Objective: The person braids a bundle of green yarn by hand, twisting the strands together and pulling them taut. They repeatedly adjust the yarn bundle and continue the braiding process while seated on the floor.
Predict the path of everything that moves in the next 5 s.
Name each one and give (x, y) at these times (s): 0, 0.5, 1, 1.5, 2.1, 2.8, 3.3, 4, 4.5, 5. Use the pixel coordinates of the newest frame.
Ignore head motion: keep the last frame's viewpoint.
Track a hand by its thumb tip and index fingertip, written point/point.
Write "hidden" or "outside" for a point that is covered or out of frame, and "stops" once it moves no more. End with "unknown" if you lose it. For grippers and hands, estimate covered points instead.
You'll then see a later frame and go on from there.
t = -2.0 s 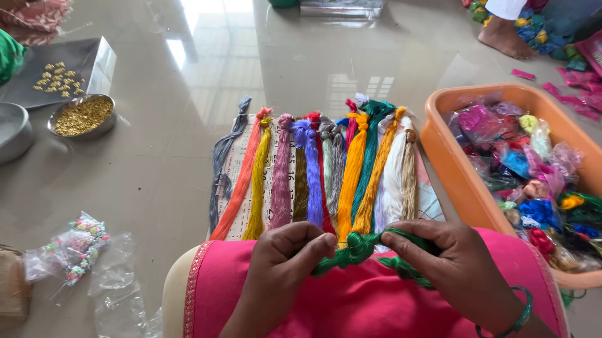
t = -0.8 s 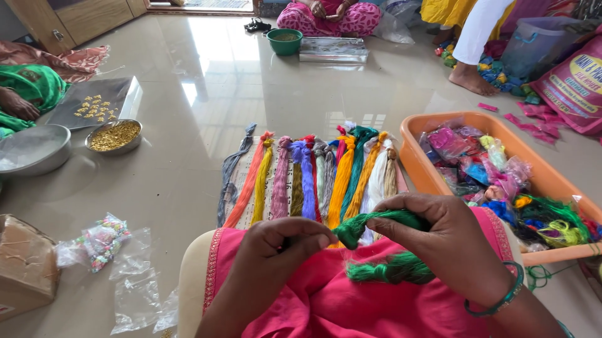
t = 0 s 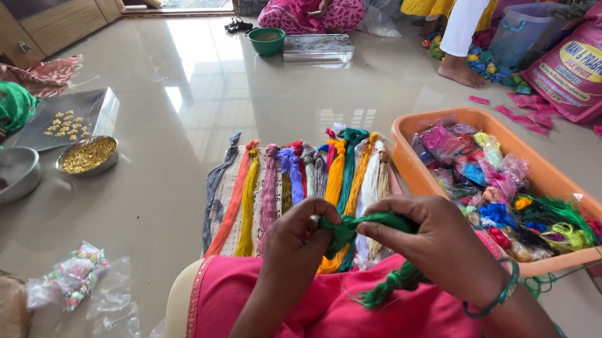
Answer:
green yarn bundle: (376, 223) (341, 183) (346, 170) (330, 179) (341, 175) (332, 188) (328, 191) (327, 192) (324, 198) (304, 215)
left hand: (329, 234)/(334, 223) (315, 189)/(316, 184) (293, 195)/(286, 189) (313, 203)/(317, 205) (300, 196)/(311, 202) (296, 206)/(297, 209) (316, 208)/(317, 206) (295, 193)/(303, 198) stops
right hand: (365, 231)/(363, 227) (340, 189)/(332, 188) (355, 173)/(347, 177) (336, 180)/(329, 184) (353, 173)/(347, 177) (340, 186)/(335, 191) (331, 192)/(325, 193) (335, 196)/(329, 199) (323, 210)/(316, 192) (306, 206)/(304, 191)

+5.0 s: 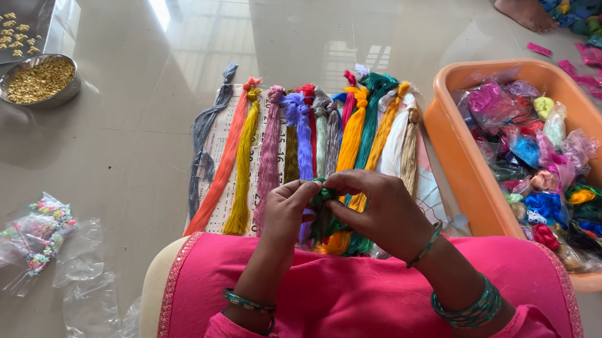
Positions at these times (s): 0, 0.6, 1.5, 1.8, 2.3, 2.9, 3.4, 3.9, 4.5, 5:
green yarn bundle: (325, 211) (340, 211) (316, 213) (319, 215) (334, 216) (318, 227) (325, 216) (332, 211) (322, 201) (325, 196)
left hand: (313, 184)/(322, 188) (329, 189)/(331, 189) (312, 185)/(315, 191) (314, 192)/(320, 191) (316, 192)/(326, 192) (316, 188)/(318, 189) (316, 193)/(302, 188) (307, 186)/(302, 182) (307, 184)/(316, 189) (318, 189)/(313, 187)
right hand: (332, 205)/(329, 181) (355, 186)/(346, 182) (328, 208)/(326, 188) (333, 204)/(328, 195) (352, 190)/(343, 185) (337, 204)/(327, 192) (349, 191)/(340, 184) (352, 187)/(344, 179) (351, 185)/(340, 173) (329, 200)/(326, 181)

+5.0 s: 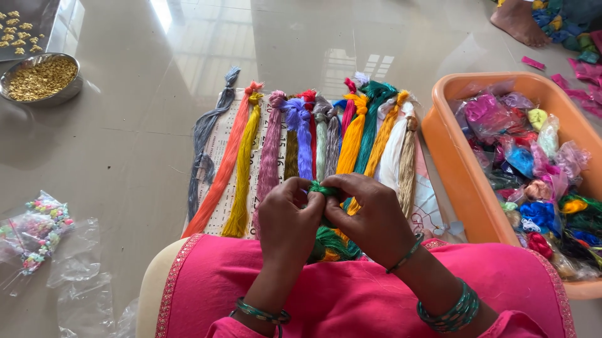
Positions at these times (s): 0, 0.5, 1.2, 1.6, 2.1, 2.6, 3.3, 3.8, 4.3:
green yarn bundle: (324, 197) (334, 209) (332, 199) (333, 203) (327, 197) (332, 194) (336, 200) (328, 199) (327, 198)
left hand: (317, 191)/(311, 189) (322, 199)/(325, 200) (316, 188)/(317, 186) (328, 191)/(328, 188) (326, 192)/(317, 192) (324, 192)/(312, 183) (324, 192)/(330, 192) (307, 189)/(321, 190) (319, 197)/(319, 189)
right hand: (328, 201)/(326, 183) (339, 187)/(331, 188) (355, 174)/(347, 172) (347, 181)/(339, 178) (341, 188)/(336, 188) (335, 199)/(324, 189) (352, 179)/(339, 176) (353, 184)/(349, 181) (347, 186)/(333, 182)

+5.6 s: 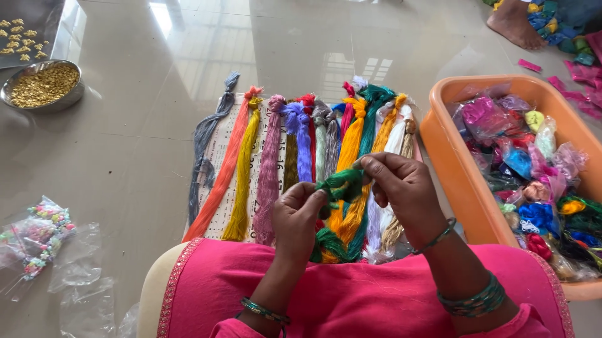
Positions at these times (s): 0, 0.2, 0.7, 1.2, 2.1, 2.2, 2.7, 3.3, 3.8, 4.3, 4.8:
green yarn bundle: (340, 190) (341, 198) (335, 202) (352, 200) (348, 203) (350, 202) (342, 207) (351, 203) (334, 208) (360, 202) (354, 212)
left hand: (321, 190)/(325, 193) (324, 192)/(328, 186) (316, 189)/(315, 182) (321, 196)/(328, 185) (332, 203)/(326, 180) (333, 206)/(328, 182) (316, 193)/(322, 193) (335, 203)/(342, 210) (313, 192)/(322, 194) (328, 196)/(335, 194) (354, 227)/(355, 236)
right hand: (371, 162)/(358, 165) (351, 176)/(338, 174) (343, 196)/(338, 193) (363, 177)/(355, 182) (356, 184)/(347, 172) (360, 180)/(352, 169) (353, 196)/(343, 190) (363, 182)/(351, 176) (347, 196)/(333, 198) (379, 167)/(355, 164) (359, 165)/(351, 135)

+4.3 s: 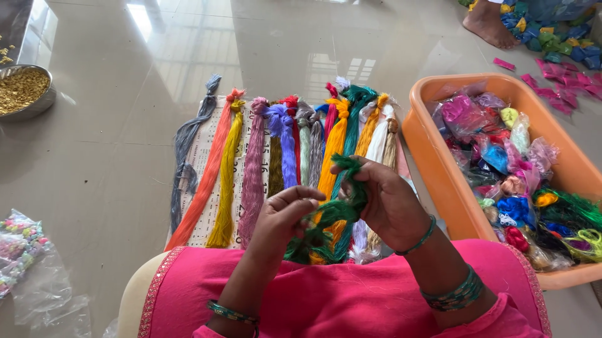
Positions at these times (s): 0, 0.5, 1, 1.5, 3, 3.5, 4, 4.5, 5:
green yarn bundle: (343, 207) (338, 216) (297, 196) (299, 190) (339, 191) (340, 187) (316, 220) (323, 227) (327, 230)
left hand: (312, 202)/(319, 199) (339, 232)/(341, 240) (275, 181)/(293, 187) (240, 177)/(251, 185) (323, 217)/(330, 212) (305, 207)/(312, 205) (305, 207)/(318, 206) (297, 203)/(302, 196) (311, 201)/(305, 198)
right hand: (361, 171)/(338, 169) (341, 169)/(333, 140) (317, 182)/(290, 193) (340, 202)/(334, 208) (366, 183)/(357, 192) (364, 183)/(359, 188) (329, 194)/(307, 187) (326, 204)/(317, 202) (326, 203)/(317, 199)

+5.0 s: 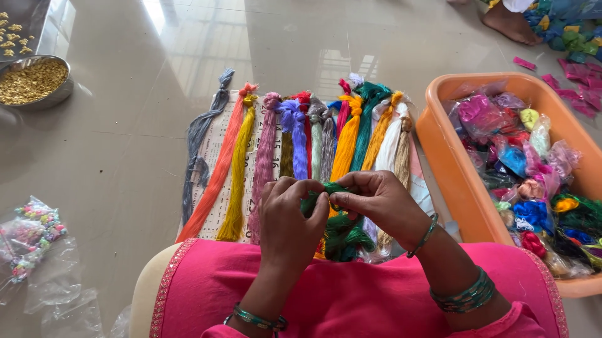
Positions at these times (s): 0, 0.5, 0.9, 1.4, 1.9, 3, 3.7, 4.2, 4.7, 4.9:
green yarn bundle: (339, 223) (338, 220) (339, 220) (341, 222) (333, 222) (345, 185) (317, 203) (302, 204) (331, 160) (342, 170)
left hand: (324, 194)/(318, 191) (315, 192)/(320, 195) (306, 187)/(311, 189) (311, 192)/(313, 193) (295, 183)/(294, 188) (227, 183)/(219, 176) (303, 189)/(314, 185) (268, 164)/(292, 168) (228, 183)/(243, 183) (255, 197)/(266, 196)
right hand: (338, 197)/(329, 193) (342, 198)/(332, 192) (340, 199)/(329, 198) (342, 200)/(333, 199) (331, 211)/(322, 207) (359, 181)/(351, 178) (342, 242)/(324, 184) (314, 238)/(300, 214) (429, 145)/(413, 143) (433, 146)/(413, 134)

